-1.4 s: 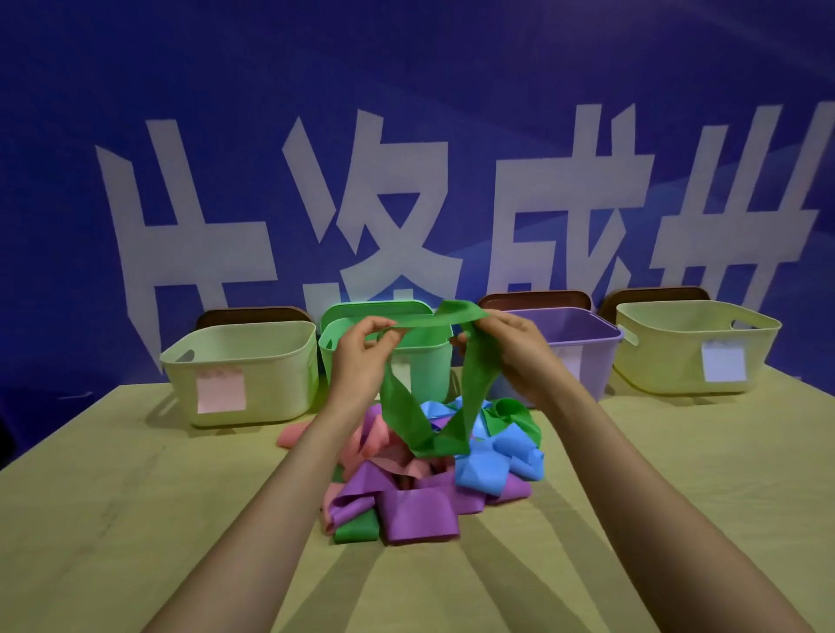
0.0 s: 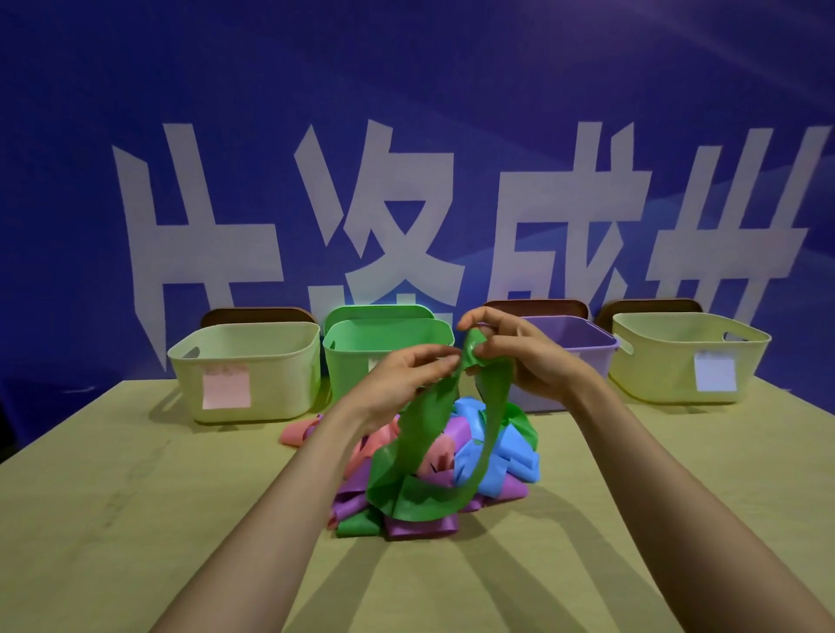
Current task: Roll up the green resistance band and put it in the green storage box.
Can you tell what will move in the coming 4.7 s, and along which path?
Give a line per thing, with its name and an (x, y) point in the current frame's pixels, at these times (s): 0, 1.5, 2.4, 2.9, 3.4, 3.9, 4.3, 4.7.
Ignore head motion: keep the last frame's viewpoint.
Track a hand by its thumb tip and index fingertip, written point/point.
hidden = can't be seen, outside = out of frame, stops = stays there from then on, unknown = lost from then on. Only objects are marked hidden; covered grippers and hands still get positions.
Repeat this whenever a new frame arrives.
green resistance band: (437, 437) (477, 416) (483, 396) (485, 408) (480, 424) (462, 389) (462, 389) (455, 447)
left hand: (458, 362)/(465, 355) (462, 361)/(459, 342) (412, 461)/(416, 444) (408, 449)/(404, 437) (427, 459)/(426, 473) (394, 466)/(390, 441) (385, 437)/(358, 467) (440, 386)/(433, 370)
right hand: (471, 353)/(457, 330) (477, 275)/(483, 284) (560, 323)/(553, 320) (565, 335)/(557, 332) (534, 320)/(534, 324) (541, 308)/(541, 312) (560, 305)/(563, 312) (468, 328)/(473, 329)

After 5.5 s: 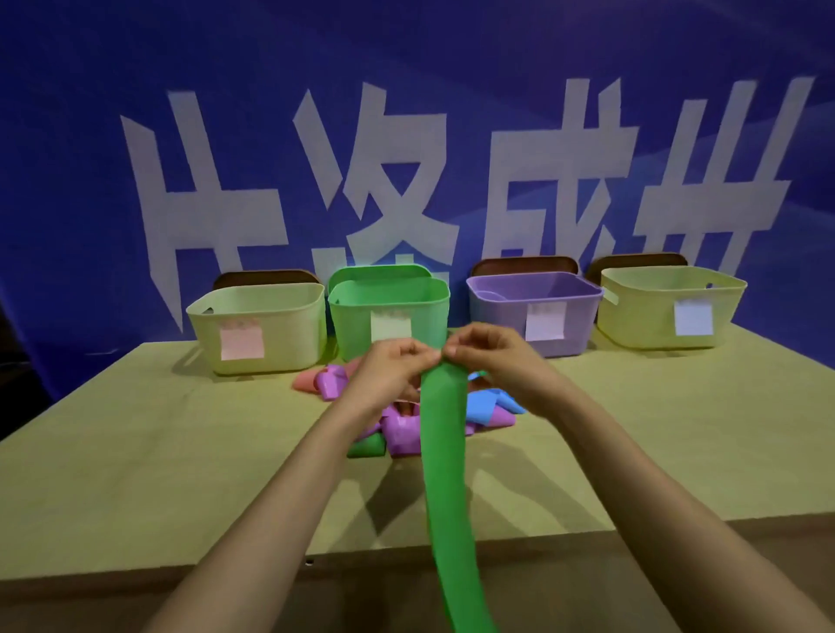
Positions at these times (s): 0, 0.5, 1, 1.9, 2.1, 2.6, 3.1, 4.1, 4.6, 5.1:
green resistance band: (446, 483) (441, 489) (443, 479) (443, 477) (445, 478) (446, 476) (446, 474) (448, 474) (444, 472) (446, 465)
left hand: (438, 355)/(442, 360) (424, 390)/(428, 389) (426, 385)/(432, 387) (429, 390)/(432, 389) (428, 397)/(430, 385) (430, 396)/(427, 388) (432, 402)/(423, 385) (429, 398)/(422, 386) (428, 403)/(423, 391) (426, 392)/(425, 385)
right hand: (445, 354)/(446, 351) (435, 392)/(433, 388) (440, 387)/(436, 386) (445, 385)/(441, 388) (447, 390)/(442, 386) (445, 401)/(442, 391) (446, 392)/(443, 389) (446, 393)/(443, 390) (446, 400)/(442, 385) (450, 390)/(448, 387)

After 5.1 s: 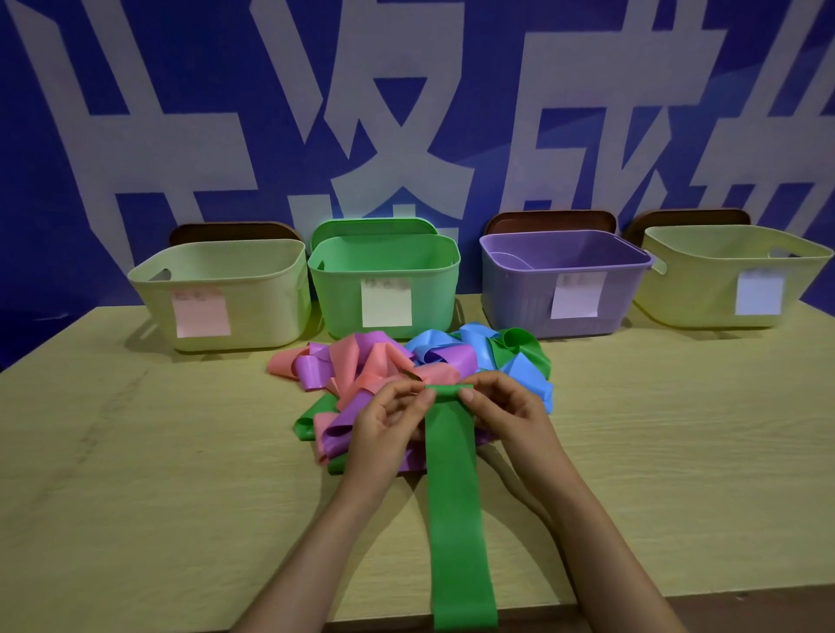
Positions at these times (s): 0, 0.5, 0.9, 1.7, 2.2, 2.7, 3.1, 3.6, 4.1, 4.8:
green resistance band: (455, 496) (453, 494) (457, 476) (453, 466) (443, 452) (446, 450) (445, 451) (450, 437) (447, 431) (446, 419)
left hand: (430, 396)/(428, 387) (432, 406)/(431, 387) (437, 411)/(428, 384) (435, 409)/(435, 390) (434, 410)/(431, 397) (438, 415)/(435, 407) (435, 405)/(433, 397) (442, 414)/(435, 386) (436, 409)/(431, 390) (444, 419)/(431, 392)
right hand: (461, 396)/(459, 392) (453, 404)/(451, 380) (458, 397)/(455, 395) (457, 392)/(450, 397) (460, 397)/(455, 383) (461, 399)/(460, 383) (457, 413)/(458, 391) (462, 397)/(458, 389) (454, 413)/(458, 385) (458, 413)/(457, 393)

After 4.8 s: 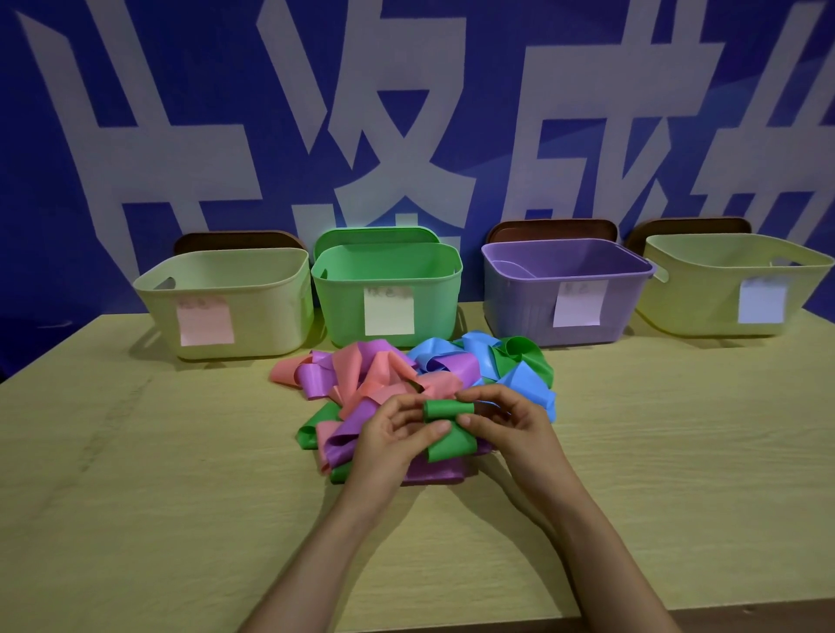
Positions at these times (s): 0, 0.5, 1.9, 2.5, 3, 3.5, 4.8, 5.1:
green resistance band: (449, 428) (446, 422) (448, 335) (396, 209) (377, 211) (372, 284) (364, 285) (361, 291)
left hand: (447, 428)/(433, 401) (437, 416)/(434, 399) (446, 355)/(441, 333) (396, 233)/(389, 225) (380, 236)/(371, 230) (353, 285)/(349, 292) (358, 280)/(361, 281) (367, 211)/(373, 214)
right hand: (460, 423)/(460, 402) (460, 407)/(453, 394) (451, 320)/(452, 323) (396, 216)/(400, 213) (380, 224)/(386, 216) (373, 290)/(379, 283) (375, 285)/(376, 281) (401, 196)/(400, 201)

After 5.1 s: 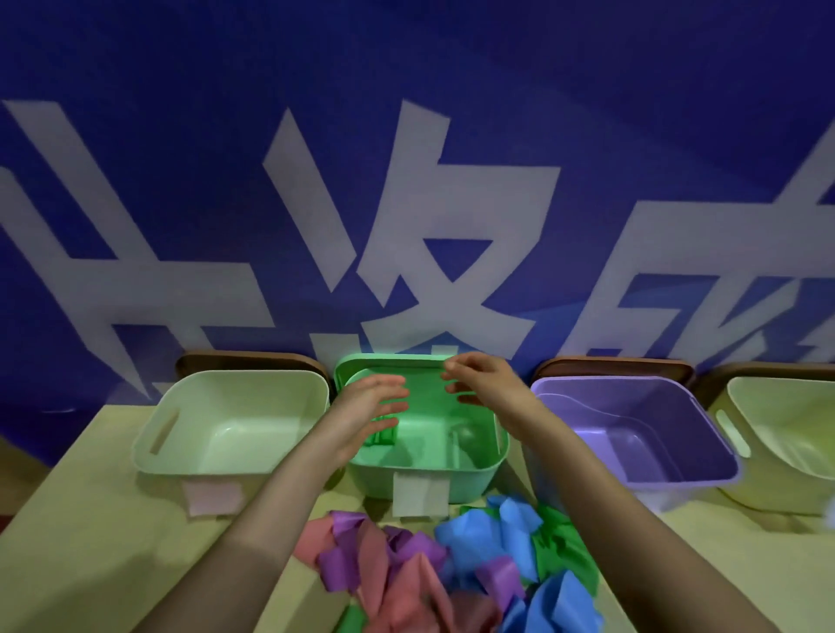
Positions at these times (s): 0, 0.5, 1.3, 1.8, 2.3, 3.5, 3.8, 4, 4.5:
green resistance band: (350, 619) (350, 619) outside outside (403, 624) (412, 564) (418, 548) (418, 535) (442, 552)
pink resistance band: (415, 596) (415, 596) (415, 596) (430, 601) outside outside outside outside outside
left hand: (403, 389)/(408, 380) (423, 581)/(428, 568) (360, 614)/(359, 618) outside/(384, 616) (410, 593)/(421, 604) (442, 623)/(414, 579) (428, 593)/(436, 567) (408, 578)/(400, 567) (391, 579)/(414, 594)
right hand: (445, 364)/(442, 366) (490, 545)/(489, 534) outside/(405, 608) (495, 618)/outside (515, 581)/(516, 590) (509, 545)/(490, 554) (481, 592)/(477, 577) (511, 563)/(496, 560) (514, 560)/(511, 576)

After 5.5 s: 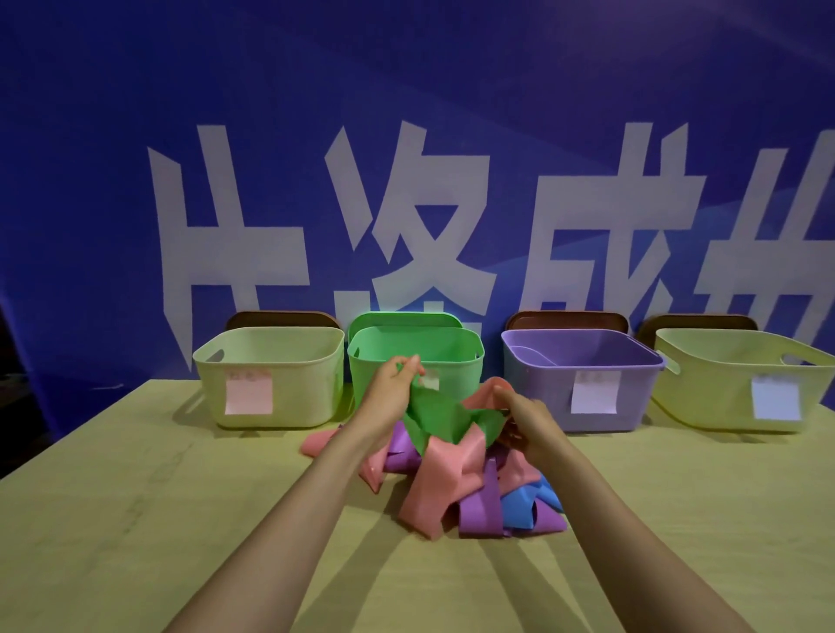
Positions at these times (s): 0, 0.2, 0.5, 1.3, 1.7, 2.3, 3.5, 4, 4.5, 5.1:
green resistance band: (444, 415) (453, 420) (446, 395) (420, 352) (410, 370) (404, 372) (413, 442) (396, 452) (377, 384) (393, 415)
pink resistance band: (447, 470) (446, 470) (440, 445) (430, 466) (416, 494) (416, 494) (461, 420) (458, 400) (454, 401) (416, 477)
left hand: (419, 351)/(430, 374) (468, 421)/(440, 406) (421, 366)/(411, 361) (400, 309)/(425, 307) (403, 320)/(420, 318) (396, 333)/(402, 325) (416, 400)/(400, 380) (396, 378)/(393, 374) (378, 306)/(386, 302) (402, 333)/(413, 316)
right hand: (490, 391)/(488, 406) (487, 380)/(486, 394) (494, 383)/(503, 400) (462, 436)/(454, 440) (454, 428)/(444, 415) (400, 470)/(441, 452) (449, 377)/(443, 378) (470, 349)/(457, 356) (461, 354)/(460, 357) (415, 337)/(422, 331)

